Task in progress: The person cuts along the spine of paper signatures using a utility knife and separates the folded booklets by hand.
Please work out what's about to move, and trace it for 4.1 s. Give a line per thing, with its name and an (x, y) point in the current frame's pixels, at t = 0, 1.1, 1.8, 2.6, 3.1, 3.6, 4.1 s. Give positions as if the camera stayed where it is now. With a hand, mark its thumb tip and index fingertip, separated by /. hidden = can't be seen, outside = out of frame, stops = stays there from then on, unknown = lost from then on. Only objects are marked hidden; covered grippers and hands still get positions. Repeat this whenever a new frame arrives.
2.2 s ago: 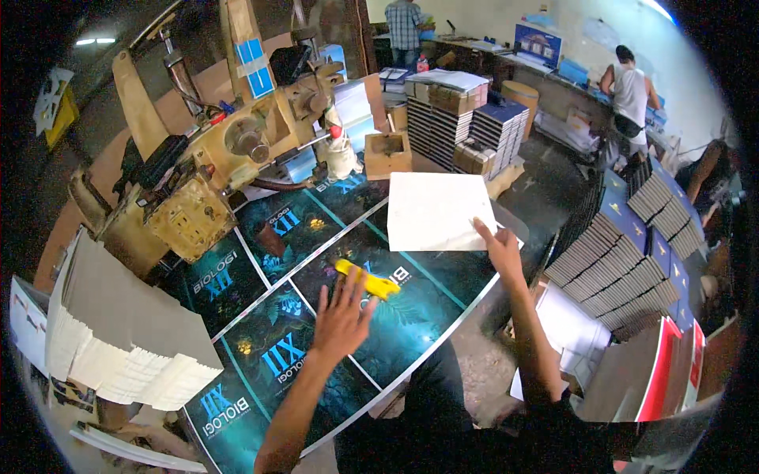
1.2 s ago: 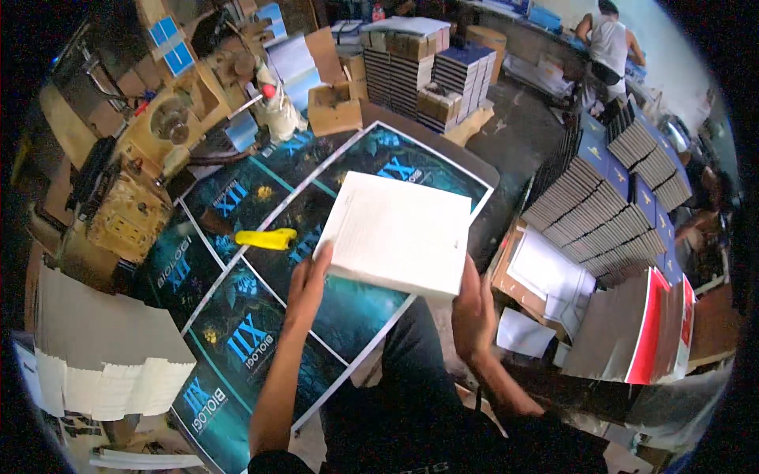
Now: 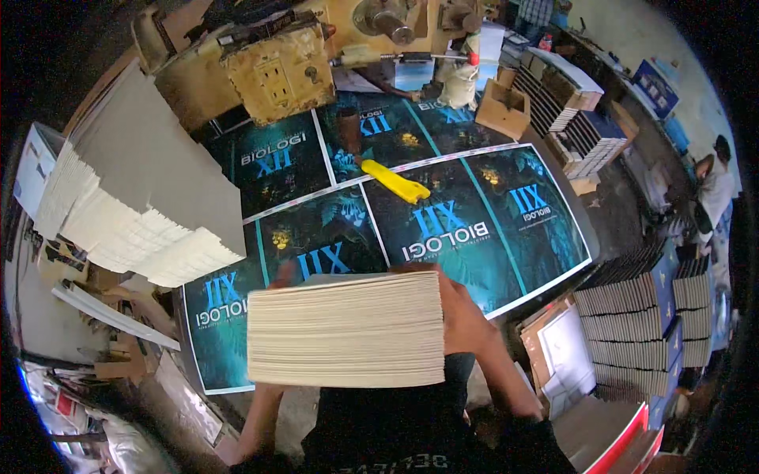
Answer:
stack of folded white paper signatures: (346, 331) (311, 361) (347, 319) (337, 305) (336, 334) (327, 316) (332, 308)
left hand: (289, 325)/(283, 296) (256, 339)/(277, 328) (311, 354)/(295, 323) (296, 354)/(251, 276) (284, 356)/(255, 324) (286, 357)/(250, 316) (321, 351)/(302, 239)
right hand: (405, 347)/(418, 263) (372, 356)/(393, 282) (376, 409)/(417, 211) (391, 354)/(393, 278) (395, 340)/(405, 287) (391, 337)/(405, 276) (380, 353)/(389, 282)

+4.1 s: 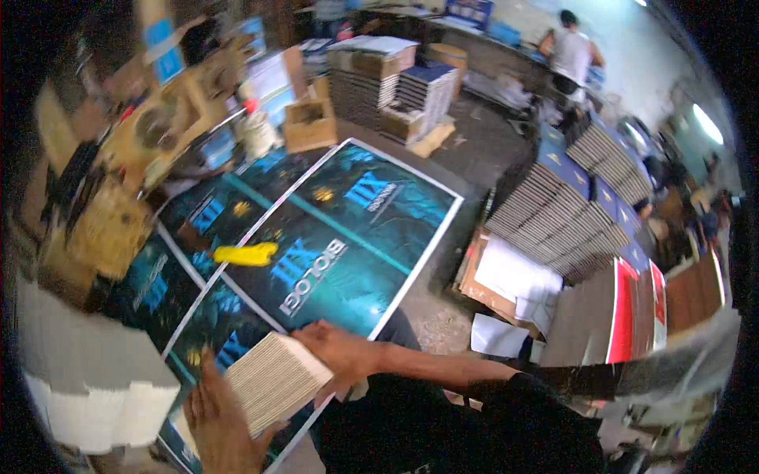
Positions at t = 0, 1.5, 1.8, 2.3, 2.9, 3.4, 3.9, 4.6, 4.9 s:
stack of folded white paper signatures: (255, 391) (243, 397) (277, 393) (246, 410) (239, 396) stops
yellow utility knife: (244, 254) (244, 254) (244, 254) (244, 254) (341, 351) (346, 371) (343, 372) (327, 371) (320, 371)
left hand: (274, 429)/(196, 354) (233, 446)/(188, 428) (271, 446)/(236, 439) (308, 427)/(194, 382) (286, 416)/(203, 361) (285, 412)/(206, 362) stops
right hand: (322, 401)/(286, 342) (312, 390)/(253, 307) (305, 400)/(255, 303) (245, 263)/(243, 225) (353, 369)/(308, 328) (364, 386)/(304, 367) (357, 386)/(305, 364) (334, 376)/(291, 377) (328, 379)/(285, 377)

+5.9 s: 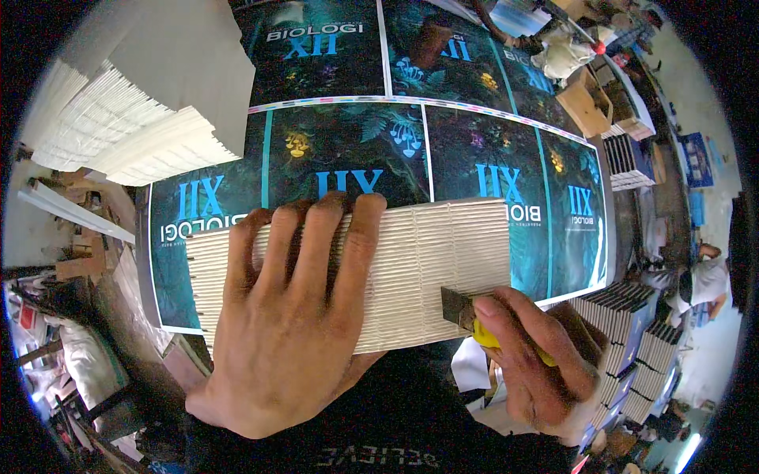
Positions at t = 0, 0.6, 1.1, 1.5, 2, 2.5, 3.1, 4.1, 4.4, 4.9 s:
yellow utility knife: (500, 334) (526, 309) (505, 325) (506, 323) (498, 307) (535, 302) (500, 301) (500, 286) (500, 288) (491, 287)
left hand: (383, 330)/(370, 196) (374, 334)/(368, 202) (385, 335)/(368, 204) (387, 334)/(370, 203) (382, 325)/(367, 196) (378, 330)/(368, 204) (373, 336)/(365, 208) stops
right hand: (494, 339)/(481, 310) (537, 315)/(532, 273) (505, 341)/(494, 297) (508, 337)/(495, 298) (509, 320)/(495, 283) (547, 305)/(545, 256) (512, 321)/(489, 271) (515, 305)/(495, 257) (513, 305)/(492, 260) (517, 302)/(505, 253)

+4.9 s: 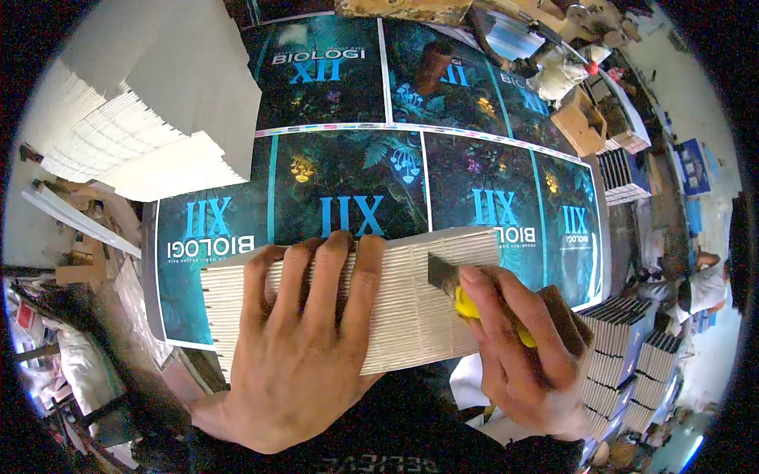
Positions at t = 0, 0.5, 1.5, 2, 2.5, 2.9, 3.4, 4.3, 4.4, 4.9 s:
stack of folded white paper signatures: (356, 305) (345, 296) (349, 302) (345, 307) (346, 306) (343, 308) (339, 308) (346, 306) (340, 307) (340, 303)
yellow utility knife: (478, 306) (464, 374) (441, 381) (442, 374) (435, 370) (441, 359) (427, 353) (432, 345) (423, 344) (537, 251)
left hand: (375, 343)/(363, 242) (319, 350)/(293, 233) (317, 344)/(297, 233) (318, 353)/(296, 238) (315, 352)/(298, 236) (320, 355)/(297, 241) (319, 354)/(293, 240) (316, 363)/(297, 243) (317, 364)/(295, 242) (315, 356)/(294, 239)
right hand: (503, 319)/(490, 274) (468, 374)/(446, 341) (444, 373)/(432, 355) (447, 382)/(429, 353) (441, 364)/(426, 342) (450, 369)/(425, 335) (438, 355)/(416, 327) (444, 353)/(422, 318) (441, 350)/(419, 315) (521, 288)/(512, 242)

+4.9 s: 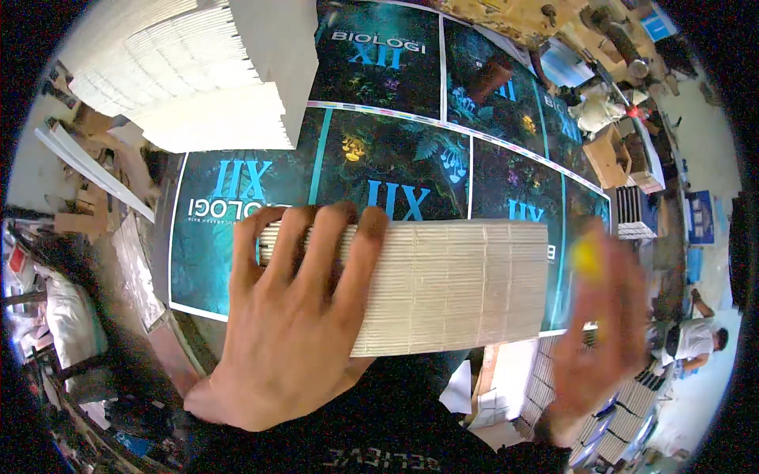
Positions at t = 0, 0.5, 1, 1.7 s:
yellow utility knife: (587, 267) (495, 316) (487, 311) (497, 299)
right hand: (566, 297)/(570, 254) (486, 328)/(485, 293) (496, 325)/(487, 286) (510, 316)/(488, 270)

